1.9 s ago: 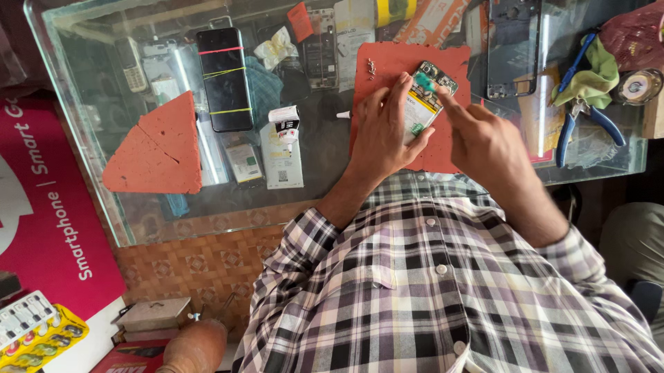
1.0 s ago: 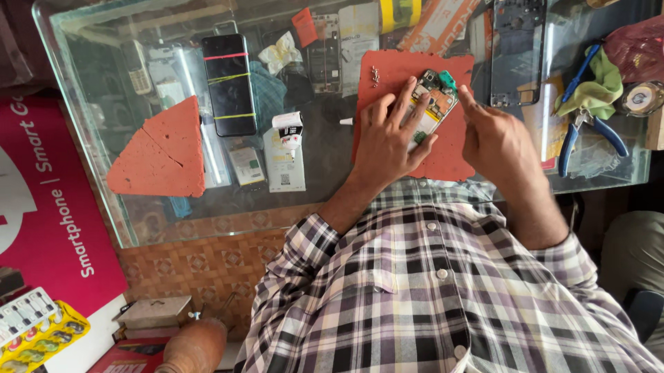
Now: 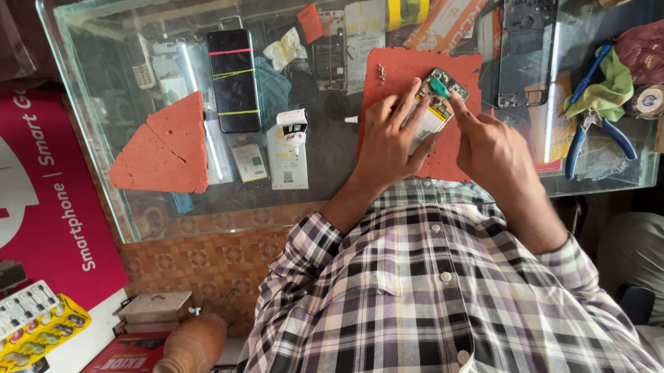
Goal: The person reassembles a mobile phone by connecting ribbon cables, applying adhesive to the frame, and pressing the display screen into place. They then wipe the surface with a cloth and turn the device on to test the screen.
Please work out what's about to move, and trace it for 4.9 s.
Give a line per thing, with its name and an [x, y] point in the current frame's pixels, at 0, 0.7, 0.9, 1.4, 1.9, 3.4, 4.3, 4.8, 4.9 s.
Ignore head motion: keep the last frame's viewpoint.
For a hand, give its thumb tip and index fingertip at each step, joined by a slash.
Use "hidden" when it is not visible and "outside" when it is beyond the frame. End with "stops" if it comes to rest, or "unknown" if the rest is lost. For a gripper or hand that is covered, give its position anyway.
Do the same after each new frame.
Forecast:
green toothbrush: [448, 97] [450, 94] [461, 94] [459, 95] [462, 100] [524, 125] [552, 105] stops
light green cloth: [604, 91] [604, 91] [604, 91] [604, 91] [604, 91] [503, 107] [444, 98] [435, 127] [436, 129]
opened phone with exposed battery: [431, 112] [416, 121] [416, 121] [422, 119] [426, 116] [431, 118] [429, 120] [433, 123] [435, 124]
left hand: [436, 136]/[426, 99] [345, 127]/[346, 116] [348, 127]/[351, 123] [404, 153]/[408, 154] [433, 157]/[428, 117] [430, 150]/[428, 118] [429, 153]/[427, 122] [437, 156]/[421, 111] [437, 165]/[416, 113]
right hand: [466, 131]/[452, 95] [470, 128]/[455, 94] [478, 126]/[466, 90] [475, 129]/[464, 92] [480, 128]/[465, 101] [518, 102]/[529, 100] [453, 112]/[440, 92] [453, 104]/[455, 97] [451, 104]/[451, 100]

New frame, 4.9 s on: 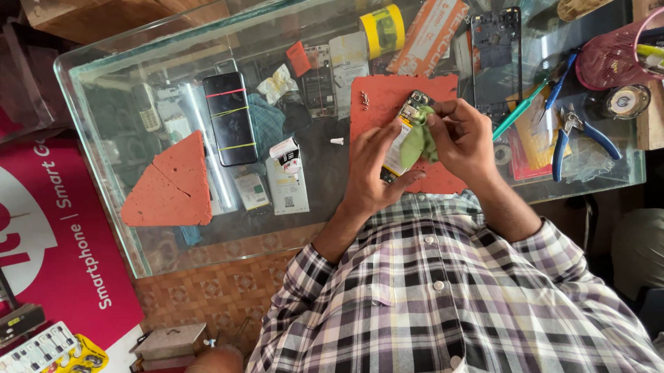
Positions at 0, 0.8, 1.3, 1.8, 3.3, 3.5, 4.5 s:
light green cloth: [417, 141] [401, 146] [426, 160] [428, 161] [432, 160] [431, 161] [433, 151]
left hand: [421, 175]/[394, 128] [401, 164]/[394, 125] [412, 161]/[405, 158] [412, 156]/[409, 158] [410, 158]/[409, 156] [409, 160]/[411, 153] [407, 154]/[408, 145]
right hand: [429, 116]/[429, 112] [411, 174]/[415, 120] [449, 138]/[454, 131] [427, 144]/[435, 132] [420, 158]/[423, 147] [424, 162]/[420, 152] [418, 157]/[421, 145]

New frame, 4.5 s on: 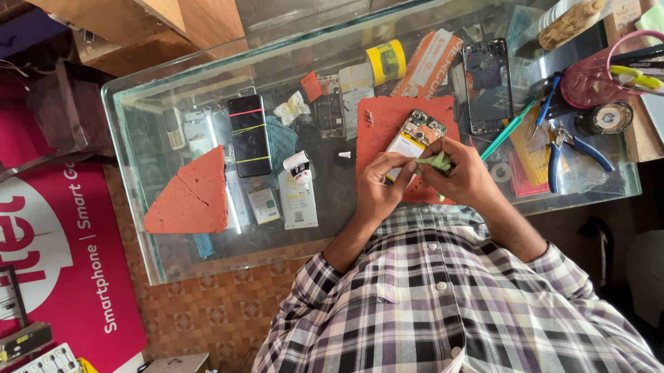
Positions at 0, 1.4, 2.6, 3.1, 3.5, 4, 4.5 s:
light green cloth: [436, 163] [462, 159] [435, 125] stops
left hand: [412, 166]/[413, 158] [423, 176]/[402, 146] [416, 175]/[413, 148] stops
right hand: [422, 169]/[425, 159] [447, 155]/[454, 152] [425, 122]/[430, 113] stops

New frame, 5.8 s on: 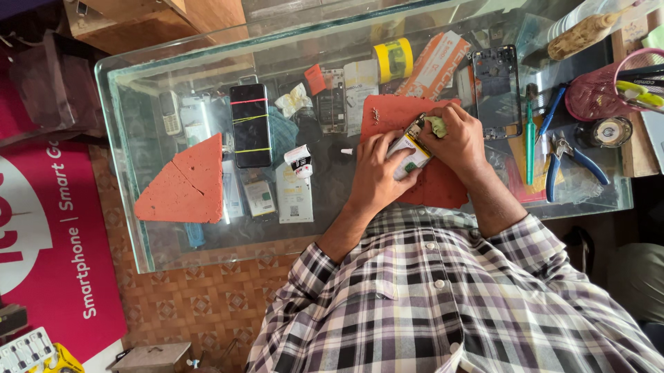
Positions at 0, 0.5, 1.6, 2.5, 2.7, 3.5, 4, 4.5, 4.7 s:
left hand: [416, 172]/[409, 151] [415, 171]/[411, 149] [414, 173]/[411, 150] [415, 170]/[411, 149] [414, 169]/[411, 148] [412, 167]/[410, 148] [398, 164]/[412, 147] [401, 152]/[401, 154] [399, 153]/[402, 155]

